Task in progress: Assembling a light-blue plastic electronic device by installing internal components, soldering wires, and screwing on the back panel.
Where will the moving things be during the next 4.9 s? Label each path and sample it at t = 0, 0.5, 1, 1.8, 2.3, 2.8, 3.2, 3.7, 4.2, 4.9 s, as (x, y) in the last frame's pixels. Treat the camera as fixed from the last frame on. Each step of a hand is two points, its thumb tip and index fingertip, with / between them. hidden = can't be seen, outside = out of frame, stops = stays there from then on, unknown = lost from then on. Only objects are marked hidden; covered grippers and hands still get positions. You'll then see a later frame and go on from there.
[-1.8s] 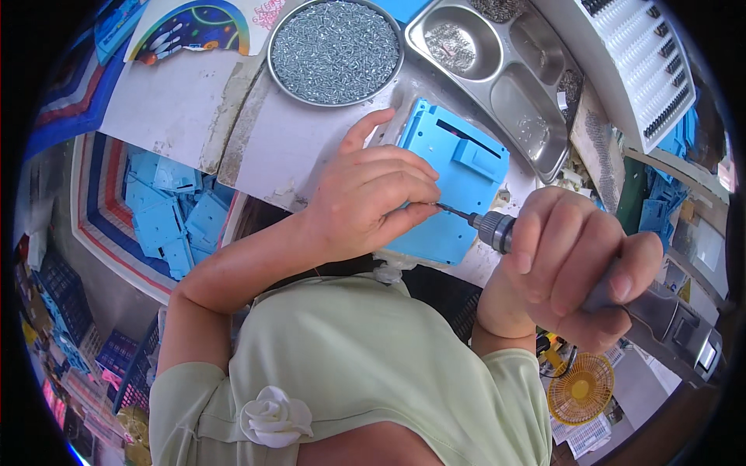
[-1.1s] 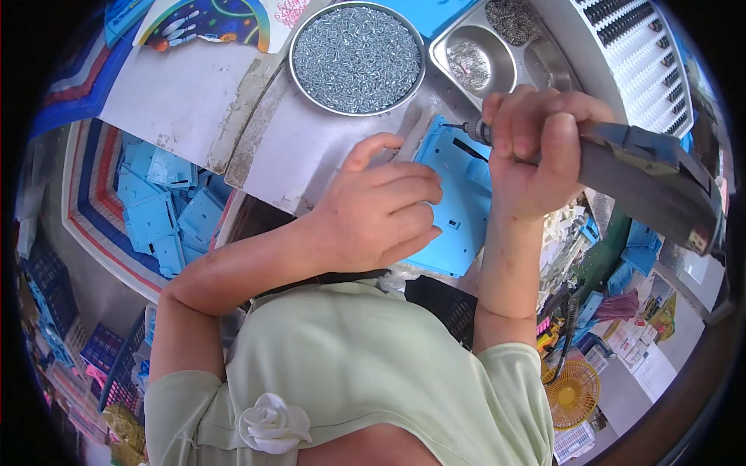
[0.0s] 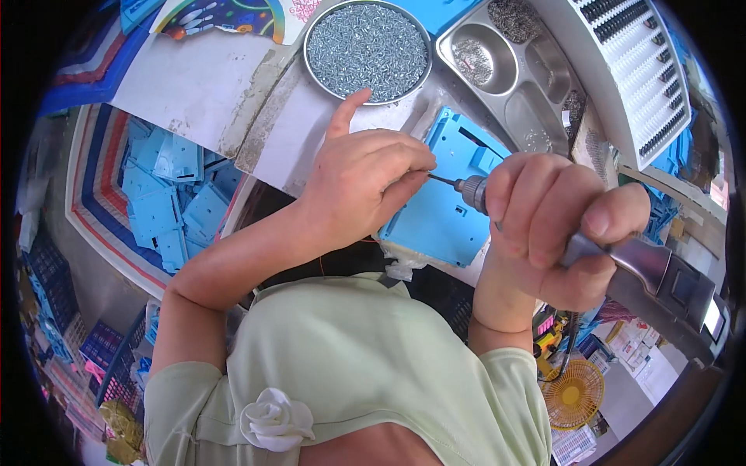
gray electric screwdriver: (600, 259) (562, 283) (518, 293) (523, 350) (472, 381) (623, 289) (600, 312) (663, 311) (665, 188) (676, 218)
light-blue device with closed back panel: (449, 190) (449, 190) (449, 190) (449, 190) (450, 191) (458, 194) (459, 197) (385, 156) (148, 212) hidden
left hand: (417, 174)/(425, 167) (370, 94)/(366, 76) (369, 47)/(358, 46) (374, 204)/(401, 178) (395, 176)/(420, 161) (446, 220)/(470, 210) (446, 219)/(469, 207) (336, 141)/(318, 92) (165, 206)/(162, 217) unknown
right hand: (605, 295)/(594, 223) (527, 300)/(534, 235) (406, 239)/(443, 225) (487, 348)/(496, 294) (413, 328)/(445, 300) (595, 247)/(599, 235) (569, 278)/(569, 262) (649, 265)/(650, 261) (646, 173)/(650, 156) (627, 192)/(644, 165)

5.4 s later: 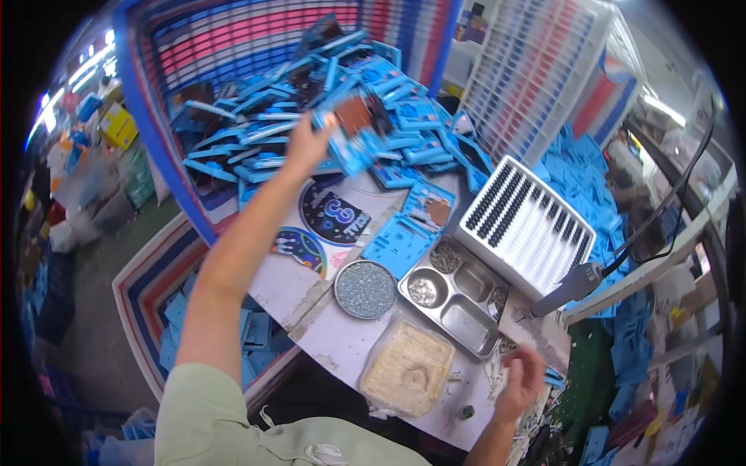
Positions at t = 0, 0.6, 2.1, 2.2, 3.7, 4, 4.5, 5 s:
open light-blue device with circuit board: (353, 128) (419, 362) (408, 366) (408, 366) (406, 368) (409, 367) (404, 367) (414, 364)
small round black speaker: hidden hidden hidden hidden (520, 363) (414, 390) stops
left hand: (333, 123)/(322, 117) (375, 391)/(390, 356) (349, 411)/(345, 406) (349, 418)/(344, 411) (357, 395)/(364, 388) (357, 396)/(368, 388) (352, 396)/(366, 388) (451, 318)/(452, 314)
right hand: (506, 361)/(518, 347) (454, 364)/(455, 350) (369, 400)/(377, 388) (367, 400)/(376, 389) (533, 362)/(535, 359) (420, 393)/(422, 387) (475, 390)/(479, 379) (490, 385)/(491, 376)

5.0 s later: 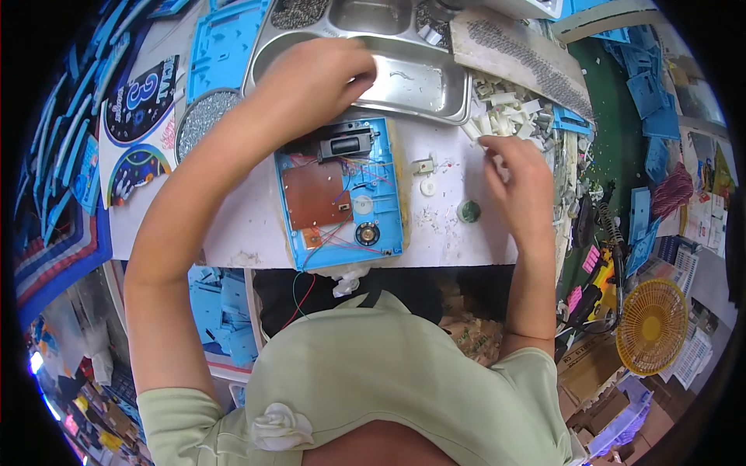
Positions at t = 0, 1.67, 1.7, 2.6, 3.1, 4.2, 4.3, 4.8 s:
small white plastic bracket: hidden (472, 215) (458, 223) (454, 244) (462, 239) (377, 203) (372, 202) (378, 199)
left hand: (363, 82)/(360, 75) (328, 56)/(336, 49) (325, 95)/(333, 88) (375, 191)/(371, 183) (378, 195)/(374, 189) (351, 202)/(350, 195) (348, 203)/(347, 196) (318, 192)/(327, 182)
right hand: (490, 161)/(485, 146) (462, 232)/(465, 199) (452, 240)/(454, 205) (454, 267)/(452, 233) (457, 260)/(459, 227) (394, 214)/(392, 196) (390, 209)/(387, 193) (472, 286)/(487, 271)

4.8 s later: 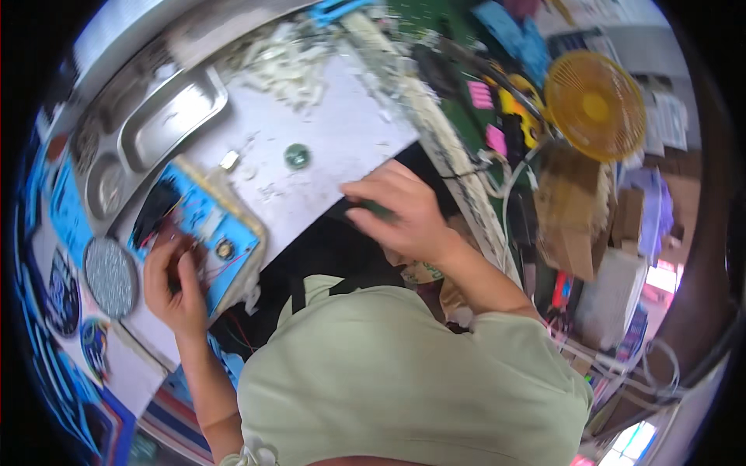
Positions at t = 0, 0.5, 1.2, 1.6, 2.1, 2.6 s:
left hand: (180, 254)/(179, 242) (178, 248)/(179, 236) (172, 239)/(175, 231) (172, 242)/(175, 233) (175, 242)/(177, 232) (236, 305)/(227, 303)
right hand: (353, 216)/(347, 193) (525, 277)/(538, 270) (515, 273)/(532, 256) (515, 276)/(531, 262) (521, 276)/(537, 266) (304, 219)/(297, 196)

